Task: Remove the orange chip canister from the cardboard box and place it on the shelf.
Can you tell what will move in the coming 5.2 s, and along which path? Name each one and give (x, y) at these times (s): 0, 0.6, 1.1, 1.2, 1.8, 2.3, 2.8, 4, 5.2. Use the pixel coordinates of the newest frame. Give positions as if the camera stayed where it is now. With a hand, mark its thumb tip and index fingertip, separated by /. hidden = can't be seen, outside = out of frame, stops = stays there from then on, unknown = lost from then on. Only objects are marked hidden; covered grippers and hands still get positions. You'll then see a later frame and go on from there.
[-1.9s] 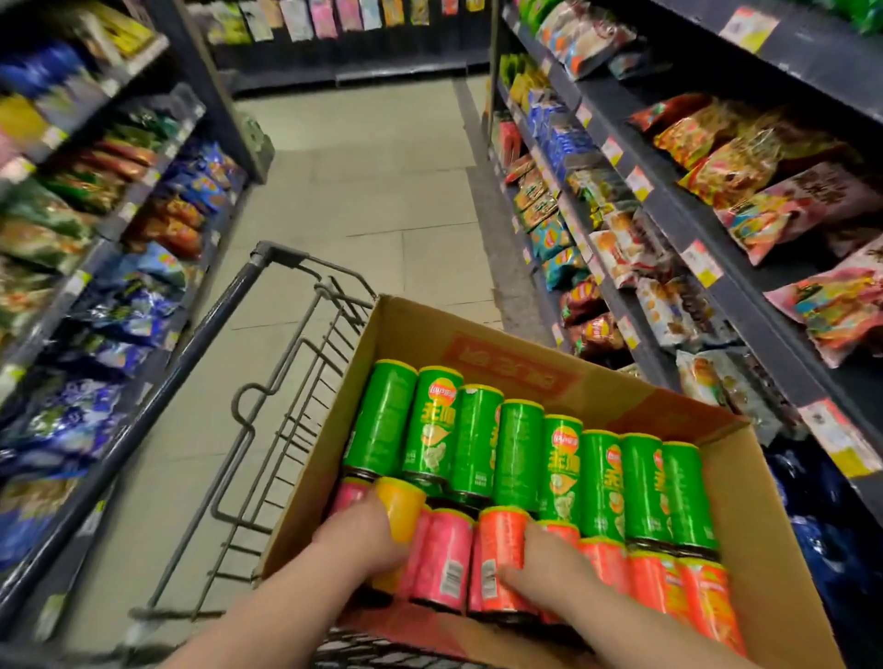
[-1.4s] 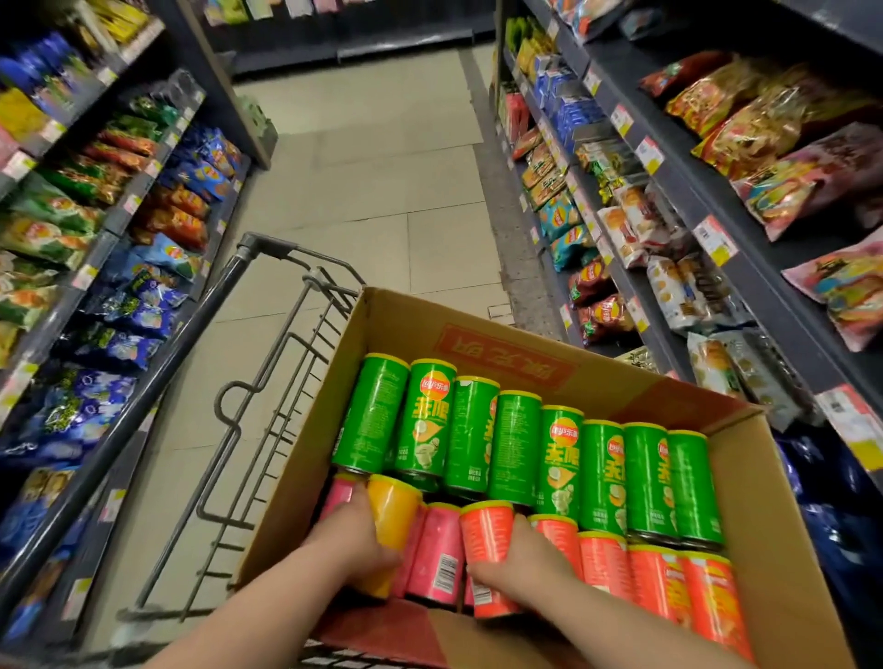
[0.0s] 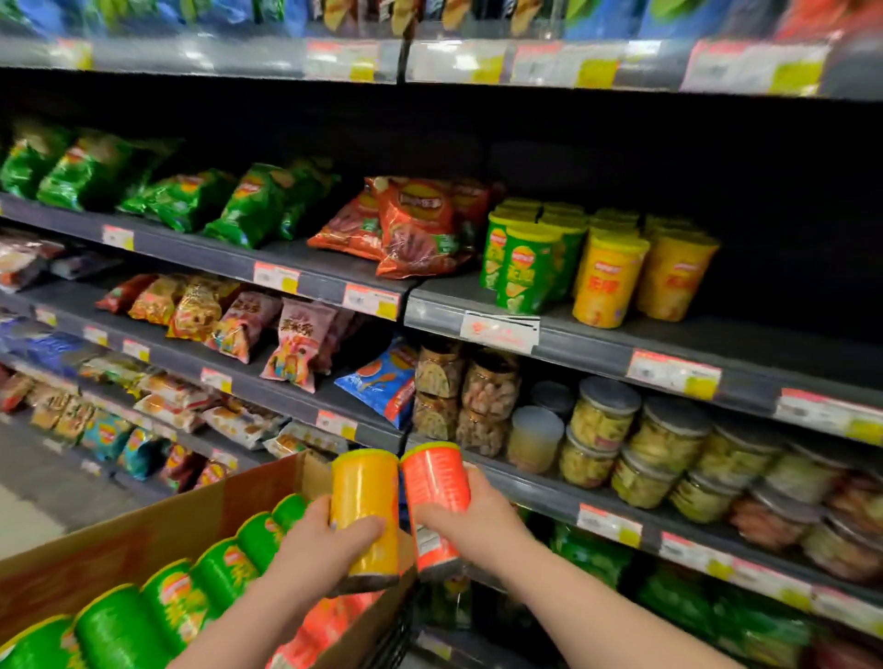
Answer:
yellow chip canister: (366, 517) (626, 380) (725, 301) (719, 294) (697, 298) (698, 299) (682, 302) (663, 306) (663, 306)
orange chip canister: (439, 506) (716, 380) (850, 317) (848, 315) (802, 316) (806, 305) (806, 305) (800, 300) (744, 277)
left hand: (385, 521)/(367, 506) (653, 380)/(606, 355) (743, 310)/(703, 274) (745, 304)/(694, 261) (713, 322)/(672, 264) (690, 340)/(664, 331) (668, 360)/(648, 358) (668, 352)/(642, 354) (669, 354)/(646, 347)
right hand: (407, 510)/(439, 477) (687, 376)/(713, 351) (824, 310)/(851, 289) (825, 310)/(855, 286) (769, 326)/(832, 285) (758, 271)/(778, 220) (680, 286)/(676, 233) (775, 291)/(762, 234) (726, 299)/(751, 274)

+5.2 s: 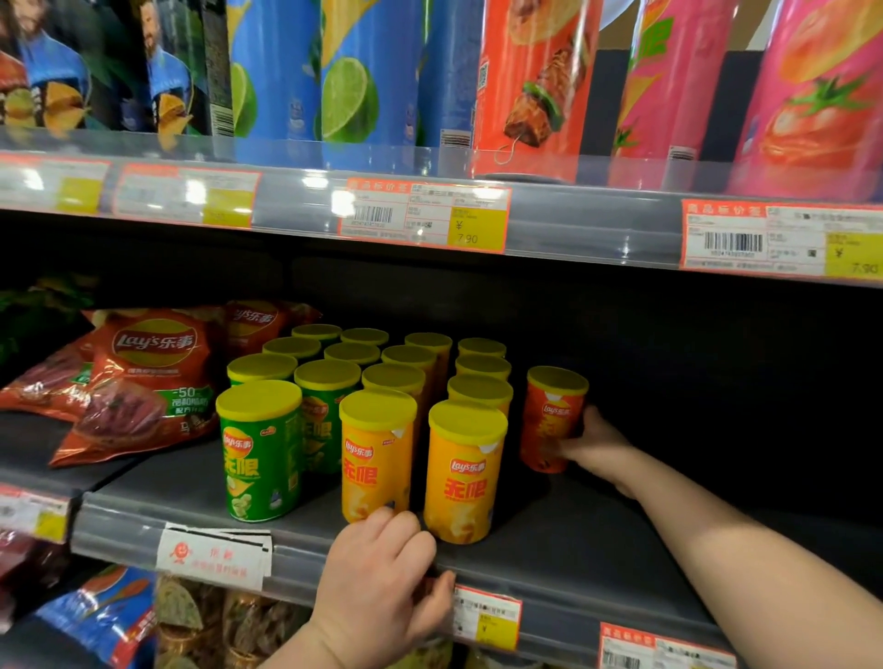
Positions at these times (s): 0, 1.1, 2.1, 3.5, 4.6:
left hand: (450, 568)/(416, 562) (422, 667)/(412, 565) outside outside outside
right hand: (537, 449)/(565, 408) (510, 624)/(503, 570) outside outside outside

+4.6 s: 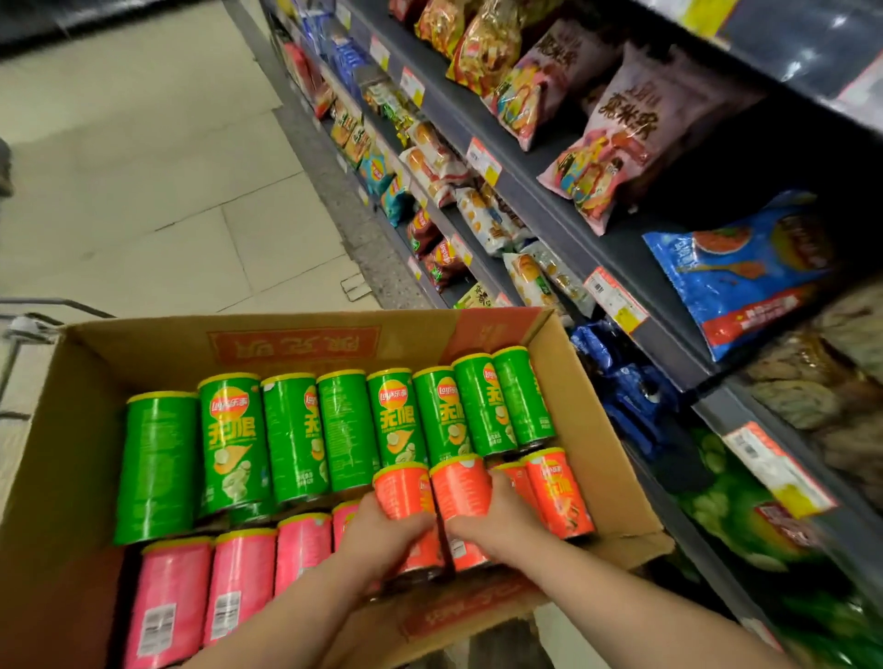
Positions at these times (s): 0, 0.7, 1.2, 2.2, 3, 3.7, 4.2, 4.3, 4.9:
orange chip canister: (408, 519) (451, 555) outside hidden hidden hidden hidden hidden hidden
orange chip canister: (465, 512) (542, 586) outside hidden hidden hidden hidden hidden hidden
left hand: (444, 515)/(397, 499) (491, 542)/(464, 486) outside unknown
right hand: (441, 520)/(479, 469) (507, 579)/(591, 521) outside unknown

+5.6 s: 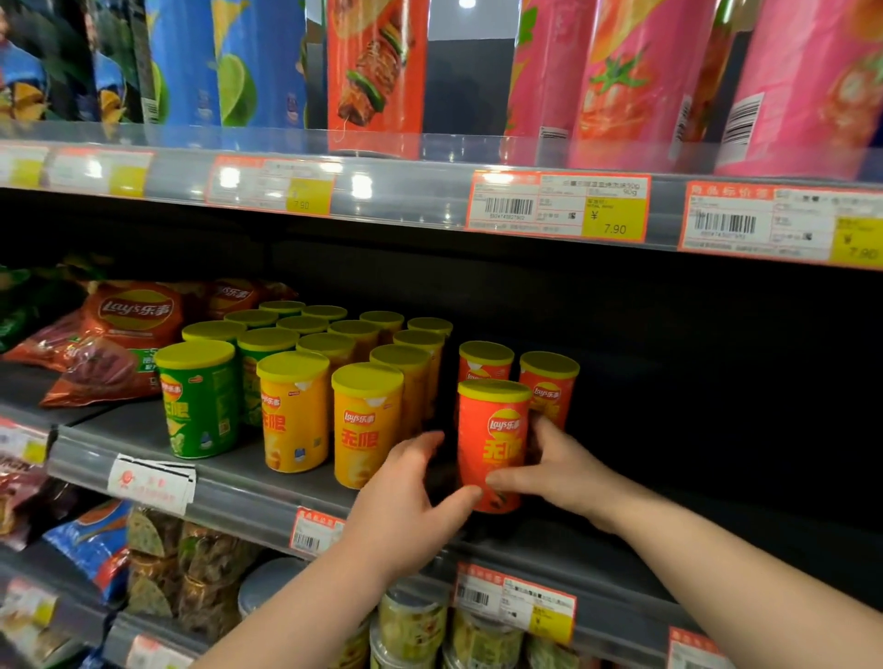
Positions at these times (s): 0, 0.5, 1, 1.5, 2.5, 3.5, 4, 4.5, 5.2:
orange chip canister: (493, 446) (468, 423) (466, 415) (465, 417) (454, 436) stops
left hand: (479, 477)/(442, 416) (461, 521)/(435, 527) (456, 515)/(430, 529) (454, 520)/(427, 530) outside outside outside outside outside
right hand: (477, 478)/(495, 409) (447, 464)/(484, 408) (446, 459)/(480, 409) (452, 465)/(487, 421) outside outside outside outside outside

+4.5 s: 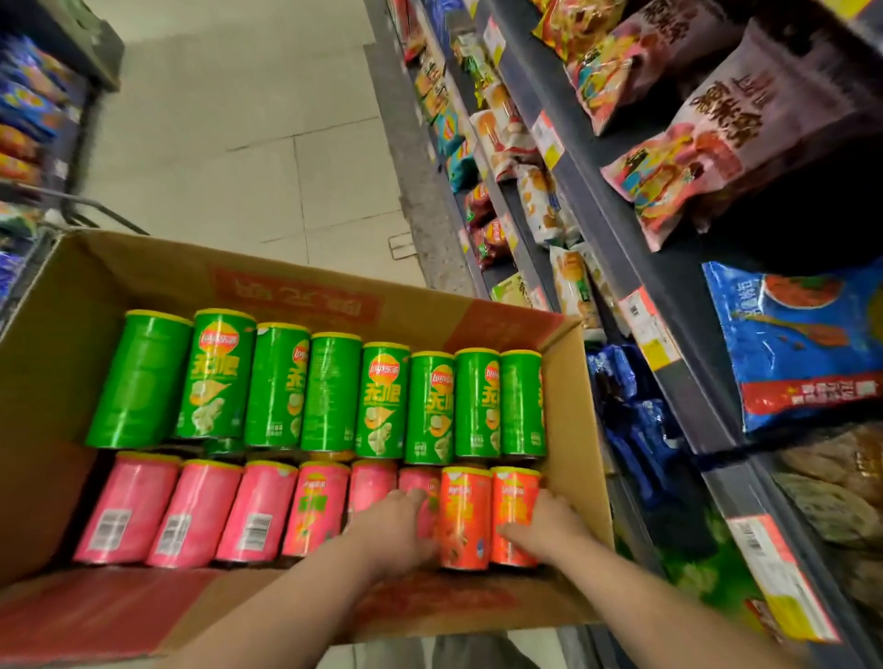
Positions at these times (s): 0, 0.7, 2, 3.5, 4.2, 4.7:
orange chip canister: (465, 517) (456, 524) outside hidden hidden hidden
orange chip canister: (515, 516) (506, 517) outside hidden hidden hidden
left hand: (446, 540)/(424, 488) (479, 542)/(441, 517) outside/(435, 659) unknown
right hand: (491, 526)/(526, 499) (487, 530)/(515, 508) outside unknown

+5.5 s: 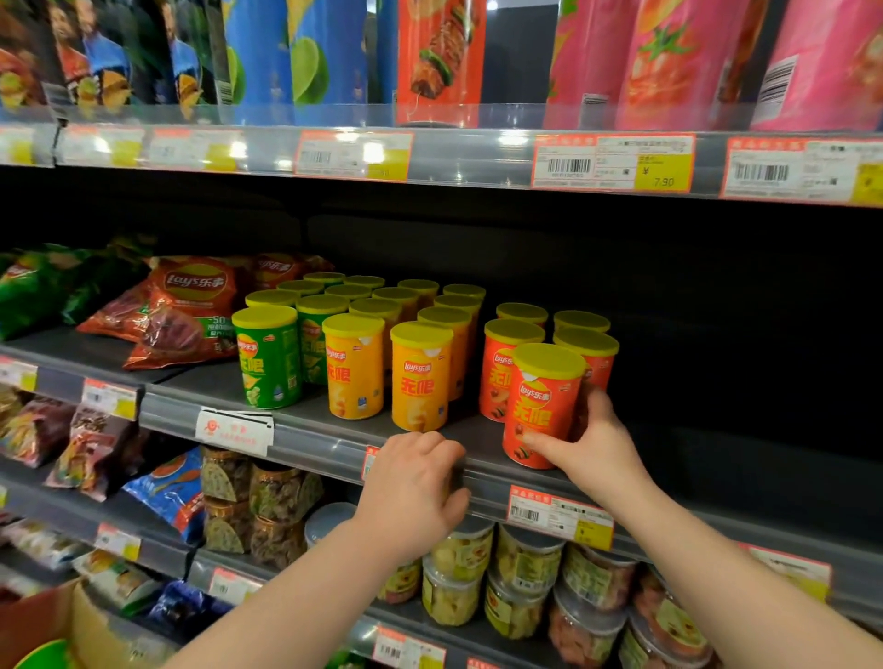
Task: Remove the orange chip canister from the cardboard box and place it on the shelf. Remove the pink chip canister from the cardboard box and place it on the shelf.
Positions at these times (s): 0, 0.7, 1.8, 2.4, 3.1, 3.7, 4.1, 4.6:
left hand: (467, 495)/(458, 474) (471, 497)/(469, 439) outside outside outside outside outside outside
right hand: (519, 433)/(564, 385) (527, 434)/(570, 391) outside outside outside outside outside outside

